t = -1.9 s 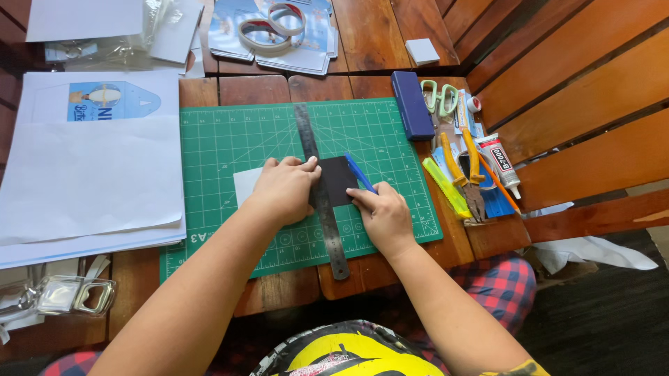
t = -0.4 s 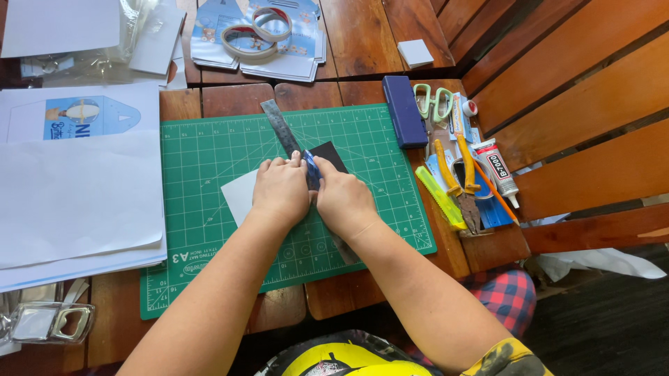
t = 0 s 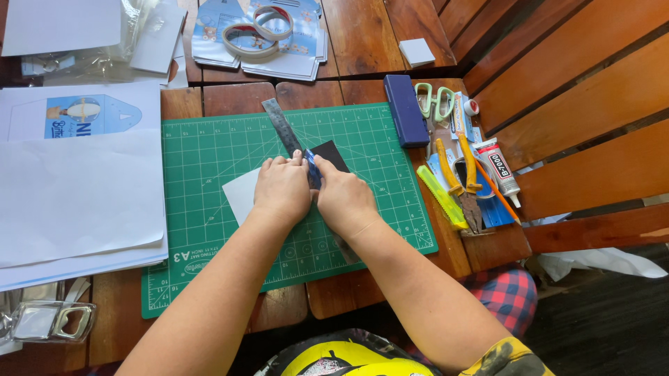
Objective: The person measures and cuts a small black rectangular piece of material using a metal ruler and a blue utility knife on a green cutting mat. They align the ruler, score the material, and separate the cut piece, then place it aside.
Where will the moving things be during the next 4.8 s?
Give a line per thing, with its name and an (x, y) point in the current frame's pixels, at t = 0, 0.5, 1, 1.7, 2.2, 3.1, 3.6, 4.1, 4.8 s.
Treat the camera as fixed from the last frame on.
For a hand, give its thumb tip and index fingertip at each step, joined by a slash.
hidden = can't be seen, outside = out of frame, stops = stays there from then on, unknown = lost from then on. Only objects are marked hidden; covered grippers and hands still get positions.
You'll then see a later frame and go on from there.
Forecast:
blue utility knife: (314, 171) (315, 173) (318, 179) (332, 201) (335, 208) (315, 169) (314, 171) (319, 178) (333, 203)
right hand: (324, 180)/(316, 159) (324, 184)/(314, 162) (327, 192)/(319, 170) (349, 223)/(334, 199) (353, 232)/(339, 207) (329, 182)/(318, 159) (324, 177)/(312, 158) (332, 186)/(318, 169) (352, 223)/(337, 201)

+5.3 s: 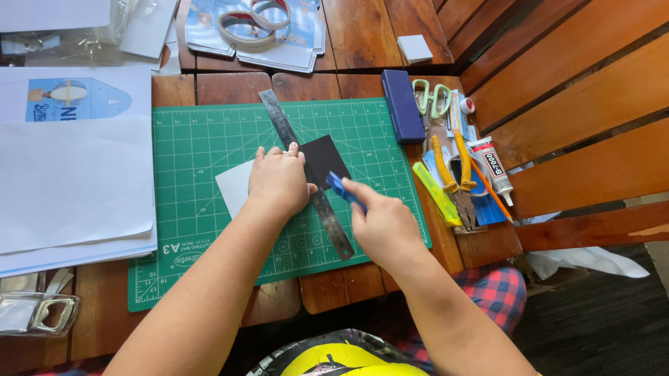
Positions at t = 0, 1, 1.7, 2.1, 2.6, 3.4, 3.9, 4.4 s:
metal ruler: (306, 172) (305, 173) (306, 173) (306, 174) (306, 172) (297, 183) (283, 189) (282, 188)
blue utility knife: (348, 195) (310, 164) (309, 164) (319, 174) (332, 201) (402, 187) stops
white backing sheet with black remnant: (237, 186) (236, 187) (235, 188) (235, 188) (236, 187) (233, 197) (235, 221) (232, 228)
left hand: (313, 189)/(300, 156) (310, 185)/(301, 155) (310, 185)/(301, 157) (308, 179)/(301, 156) (312, 186)/(299, 156) (300, 210)/(284, 167) (288, 221)/(261, 174) (290, 222)/(254, 178)
right hand: (359, 208)/(342, 184) (323, 172)/(312, 151) (321, 169)/(307, 153) (333, 185)/(319, 167) (352, 220)/(334, 199) (336, 235)/(338, 207) (319, 248)/(321, 219) (315, 247)/(319, 213)

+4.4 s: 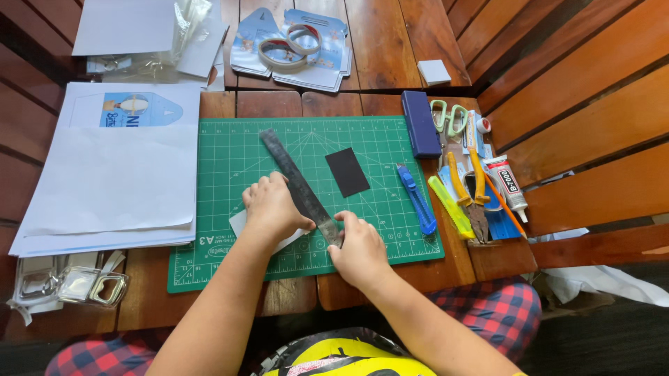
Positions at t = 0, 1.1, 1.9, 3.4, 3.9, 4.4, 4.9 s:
metal ruler: (306, 195) (439, 150) (532, 156) (370, 153) (418, 174) (392, 160) (358, 156)
black rectangular piece: (347, 172) (347, 172) (347, 172) (336, 257) (354, 218) (356, 200) (337, 192)
white backing sheet with black remnant: (261, 226) (363, 248) (449, 166) (483, 133) stops
left hand: (311, 227)/(282, 185) (352, 221)/(349, 213) (434, 153)/(442, 141) (349, 228)/(342, 224) (337, 228)/(333, 205) (297, 193)/(295, 179) (303, 199)/(301, 187)
right hand: (333, 251)/(339, 219) (395, 226)/(396, 216) (484, 226)/(480, 210) (351, 244)/(353, 202) (371, 217)/(375, 186) (371, 205)/(373, 182) (347, 194)/(352, 171)

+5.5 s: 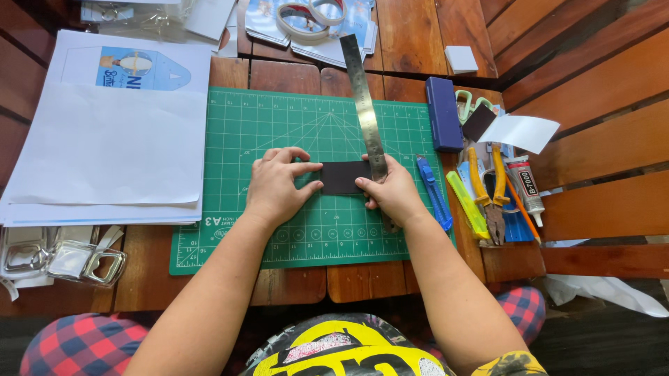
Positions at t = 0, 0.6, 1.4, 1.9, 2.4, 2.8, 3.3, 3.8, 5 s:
metal ruler: (370, 134) (367, 133) (374, 133) (372, 134) (372, 132) (360, 138) stops
left hand: (318, 184)/(319, 170) (317, 185)/(320, 169) (318, 185)/(320, 168) (317, 185)/(320, 169) (318, 185)/(320, 169) (318, 187)/(312, 158) (315, 181)/(318, 156) (316, 179)/(319, 164) (316, 185)/(320, 164)
right hand: (359, 182)/(363, 158) (357, 183)/(361, 159) (364, 187)/(369, 163) (364, 190)/(368, 164) (366, 187)/(366, 162) (357, 186)/(356, 171) stops

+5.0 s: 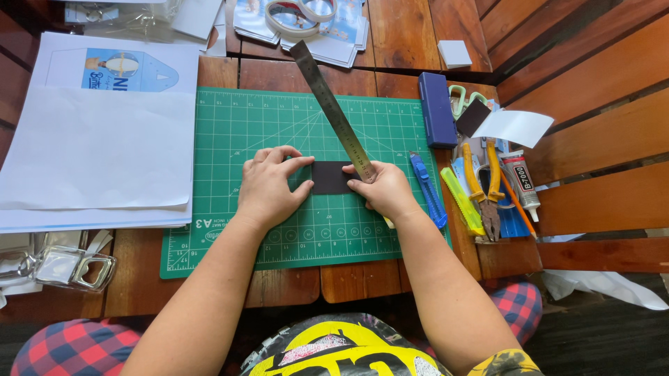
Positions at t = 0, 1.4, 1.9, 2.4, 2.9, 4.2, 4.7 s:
metal ruler: (347, 137) (346, 136) (352, 141) (487, 157) (401, 195) (353, 176) (354, 177)
left hand: (309, 184)/(312, 163) (331, 182)/(331, 179) (331, 181)/(337, 186) (328, 182)/(336, 180) (326, 181)/(334, 183) (329, 178)/(335, 182) (342, 186)/(336, 183)
right hand: (348, 185)/(345, 170) (348, 185)/(346, 171) (352, 188)/(352, 173) (466, 202)/(469, 192) (412, 228)/(410, 211) (360, 213)/(362, 184) (361, 213)/(361, 180)

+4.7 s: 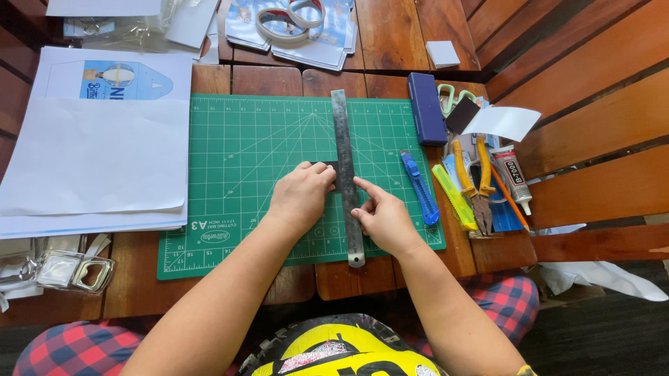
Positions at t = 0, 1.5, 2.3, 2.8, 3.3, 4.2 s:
metal ruler: (347, 178) (333, 176) stops
left hand: (335, 186)/(329, 183) (327, 182)/(330, 171) (312, 186)/(316, 177) (310, 196)/(312, 173) (305, 198)/(310, 151) (307, 195)/(313, 156)
right hand: (355, 212)/(354, 180) (355, 191)/(349, 174) (354, 194)/(349, 176) (355, 194)/(348, 177) (353, 193)/(339, 167) (353, 194)/(341, 168)

